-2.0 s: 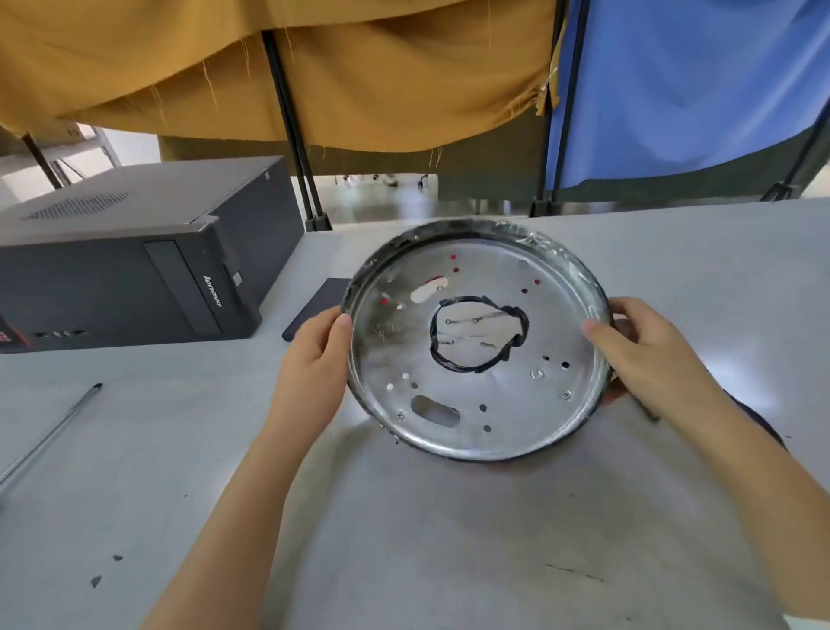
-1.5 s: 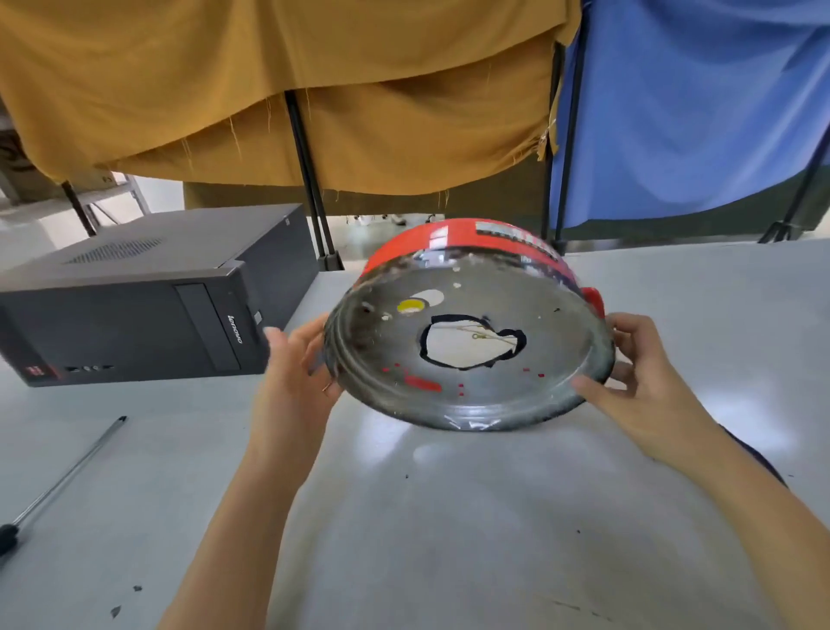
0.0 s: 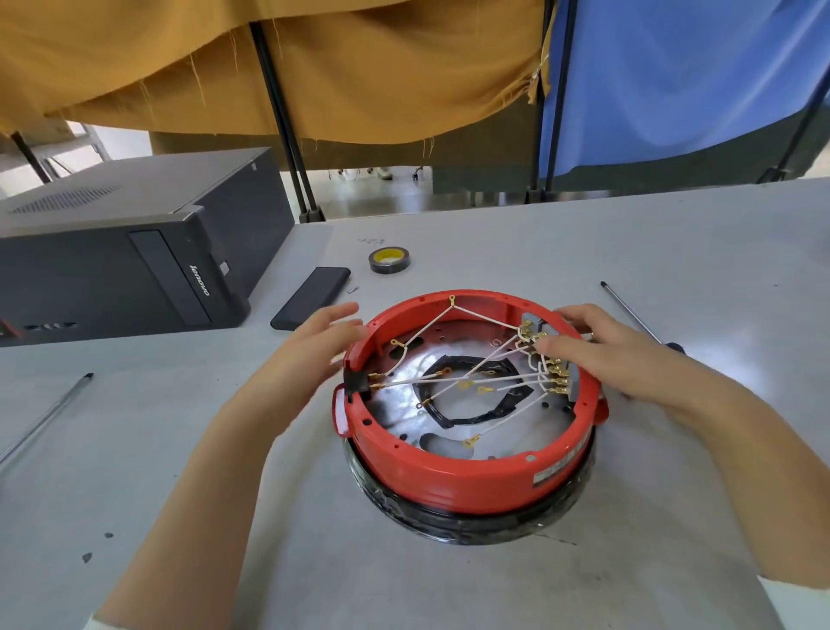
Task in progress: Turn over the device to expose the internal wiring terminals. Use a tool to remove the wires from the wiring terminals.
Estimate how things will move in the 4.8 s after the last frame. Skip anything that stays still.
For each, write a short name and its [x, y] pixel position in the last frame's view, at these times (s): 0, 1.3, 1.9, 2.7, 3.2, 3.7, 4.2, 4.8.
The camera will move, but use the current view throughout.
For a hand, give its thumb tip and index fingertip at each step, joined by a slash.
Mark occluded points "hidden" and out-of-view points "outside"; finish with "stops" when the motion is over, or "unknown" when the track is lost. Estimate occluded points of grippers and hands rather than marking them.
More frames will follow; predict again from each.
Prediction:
round red appliance base with metal plate and wiring: [471, 409] [466, 460] [469, 469] [479, 470] stops
slim silver precision screwdriver: hidden [613, 362] [567, 312] [467, 295] [456, 312] [455, 311] [452, 311] [447, 289]
left hand: [374, 332]/[370, 305] [407, 325]/[432, 319] [389, 336]/[415, 330] [408, 340]/[435, 328] [412, 335]/[440, 322] stops
right hand: [531, 338]/[537, 317] [598, 319]/[601, 318] [561, 309]/[562, 314] [452, 290]/[451, 299] [441, 311]/[437, 319] [442, 308]/[438, 317] [438, 311]/[435, 322] [432, 274]/[427, 292]

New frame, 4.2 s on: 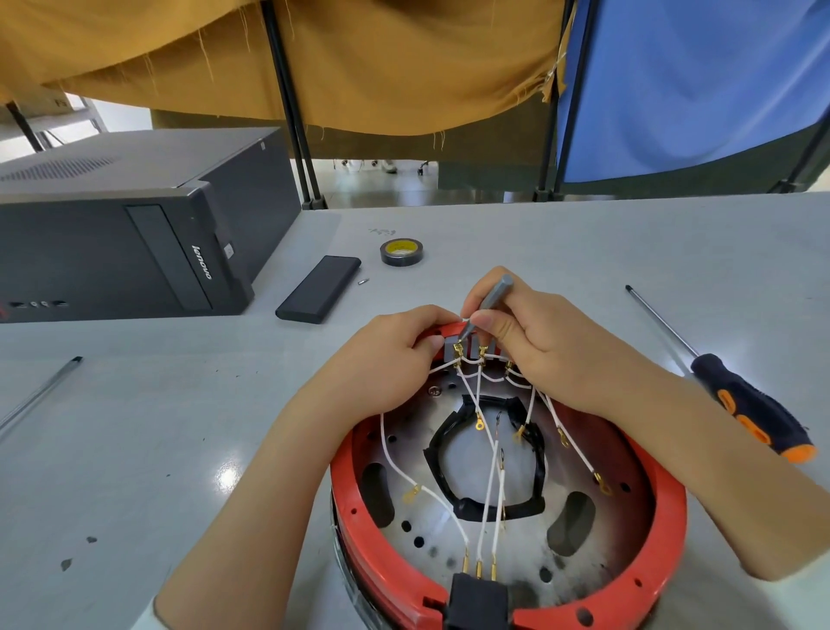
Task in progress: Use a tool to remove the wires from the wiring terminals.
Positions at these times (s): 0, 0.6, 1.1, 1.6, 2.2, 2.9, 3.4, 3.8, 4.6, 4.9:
slim silver precision screwdriver: [485, 308] [478, 284] [491, 293] [484, 286] [476, 299] [482, 289] [487, 289] [480, 286] [473, 287] [469, 285]
right hand: [471, 307]/[466, 320] [462, 267]/[457, 286] [475, 283]/[467, 300] [467, 269]/[462, 290] [463, 294]/[457, 303] [468, 274]/[463, 292] [470, 281]/[465, 298] [463, 271]/[461, 288] [456, 275]/[454, 291] [451, 267]/[460, 291]

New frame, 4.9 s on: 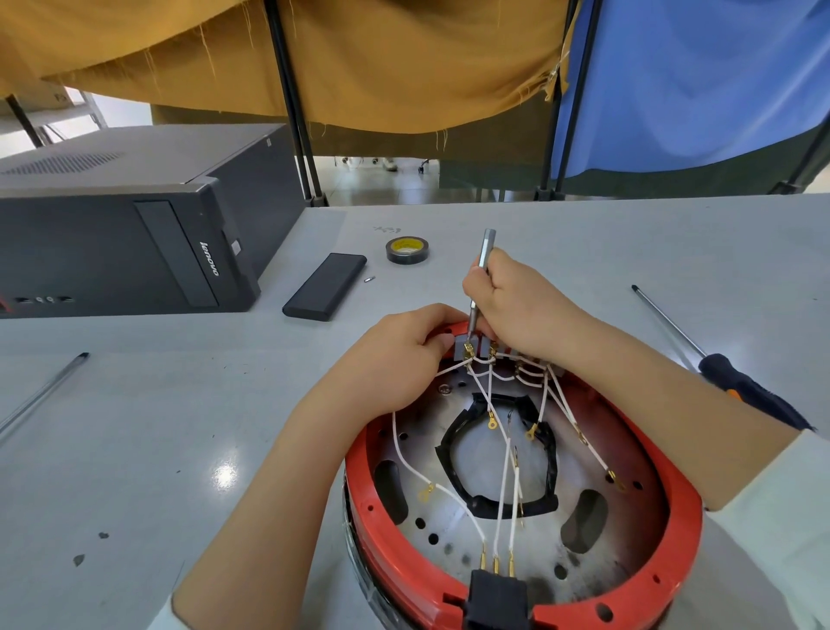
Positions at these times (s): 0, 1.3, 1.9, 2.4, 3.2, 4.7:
slim silver precision screwdriver: [480, 283] [501, 279] [490, 284] [482, 284] [487, 284] [480, 286]
right hand: [462, 266]/[470, 289] [484, 260]/[480, 282] [473, 270]/[472, 291] [467, 268]/[471, 289] [473, 268]/[473, 287] [464, 270]/[465, 289]

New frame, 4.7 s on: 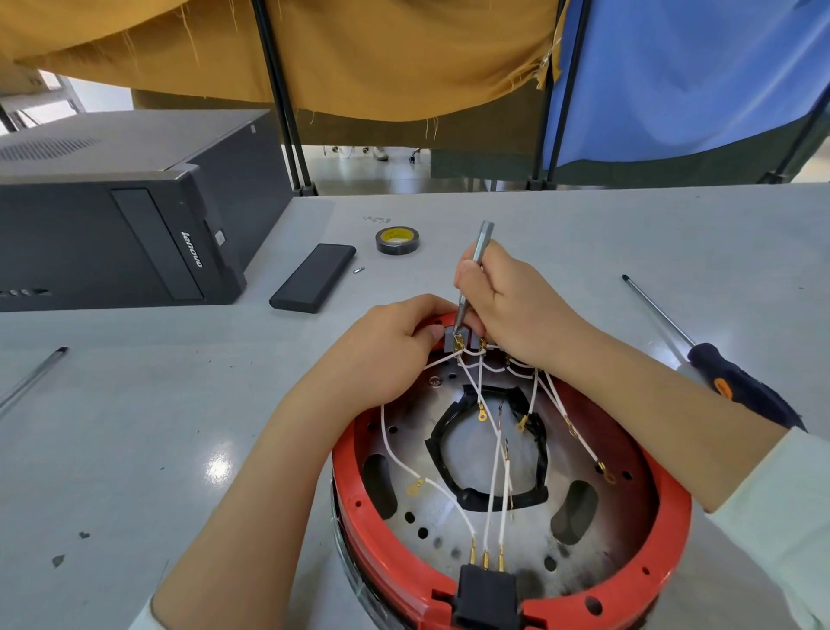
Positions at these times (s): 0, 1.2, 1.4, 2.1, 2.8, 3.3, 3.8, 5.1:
round red appliance base with metal plate and wiring: [507, 470] [509, 471] [510, 470] [516, 482] [522, 490] stops
slim silver precision screwdriver: [471, 277] [477, 272] [472, 273] [511, 264] [496, 290] [490, 294] [483, 283] [477, 280]
left hand: [437, 323]/[467, 310] [438, 322]/[465, 309] [438, 322]/[465, 309] [423, 332]/[448, 318] [451, 311]/[473, 320] stops
right hand: [454, 260]/[455, 279] [461, 254]/[460, 273] [455, 255]/[458, 276] [482, 247]/[493, 265] [472, 281]/[481, 298] [462, 290]/[472, 304] [453, 262]/[466, 285] [449, 263]/[462, 286]

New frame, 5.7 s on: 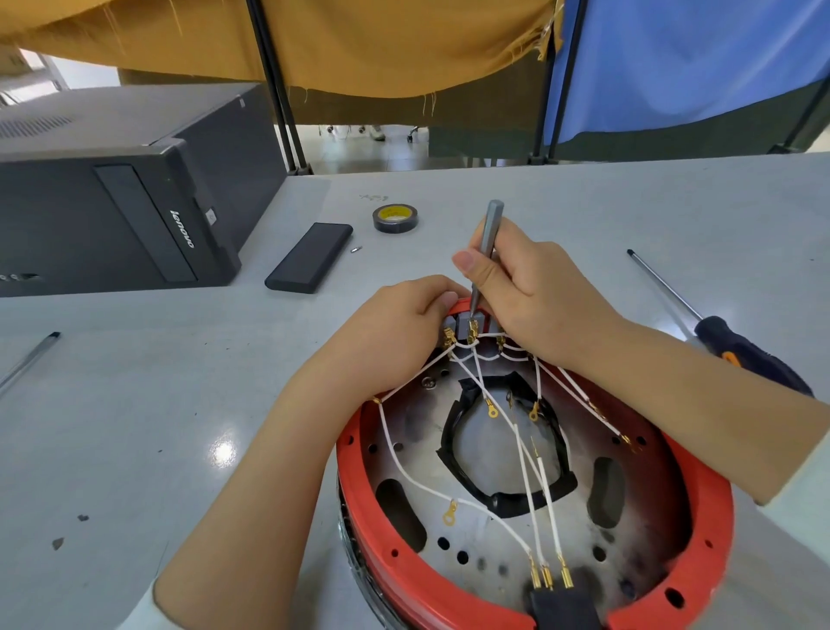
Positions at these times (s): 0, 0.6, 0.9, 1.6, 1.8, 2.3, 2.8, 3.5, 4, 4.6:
slim silver precision screwdriver: [484, 260] [483, 260] [484, 259] [482, 258] [481, 254] [495, 252] [490, 253] [493, 256] [492, 254] [504, 244]
right hand: [454, 248]/[466, 270] [455, 243]/[468, 264] [456, 244]/[469, 265] [453, 244]/[464, 266] [454, 237]/[466, 260] [469, 234]/[479, 261] [462, 234]/[473, 259] [468, 239]/[475, 264] [468, 233]/[476, 261] [481, 219]/[483, 251]

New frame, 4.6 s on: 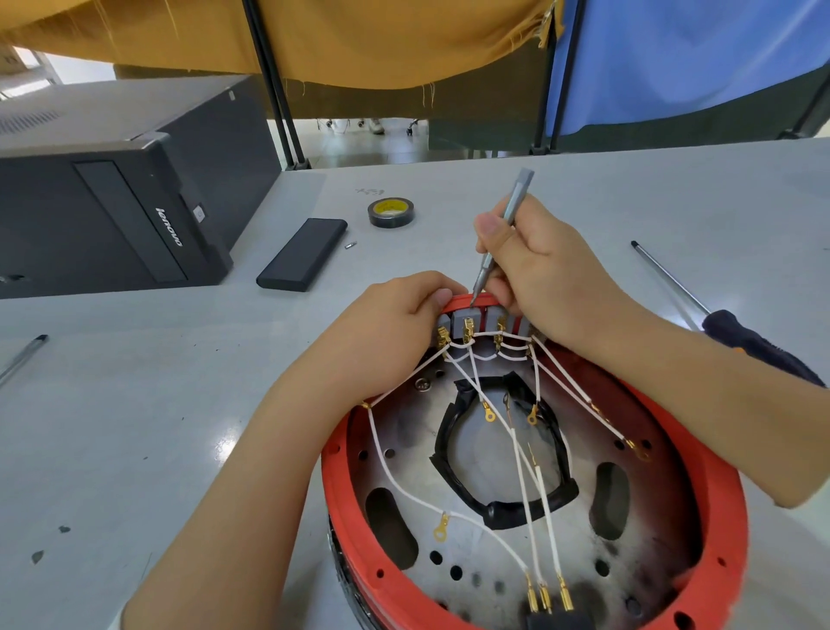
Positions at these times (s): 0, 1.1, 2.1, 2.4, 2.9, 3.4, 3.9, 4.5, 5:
round red appliance base with metal plate and wiring: [528, 475] [526, 475] [526, 475] [522, 473] [518, 492] [516, 495] [523, 499] stops
slim silver precision screwdriver: [499, 238] [487, 248] [492, 243] [503, 227] [496, 257] [481, 270] [479, 271] [477, 275] [471, 261]
left hand: [445, 284]/[472, 294] [444, 283]/[472, 294] [444, 284]/[471, 292] [452, 289]/[477, 299] [417, 305]/[424, 294] [453, 294]/[481, 318] [450, 293]/[473, 323] [452, 293]/[471, 326] [448, 293]/[476, 309]
right hand: [475, 212]/[478, 245] [463, 222]/[470, 254] [470, 215]/[475, 250] [484, 193]/[484, 231] [469, 228]/[477, 259] [450, 261]/[462, 282] [447, 264]/[460, 284] [444, 266]/[461, 285] [435, 238]/[451, 263]

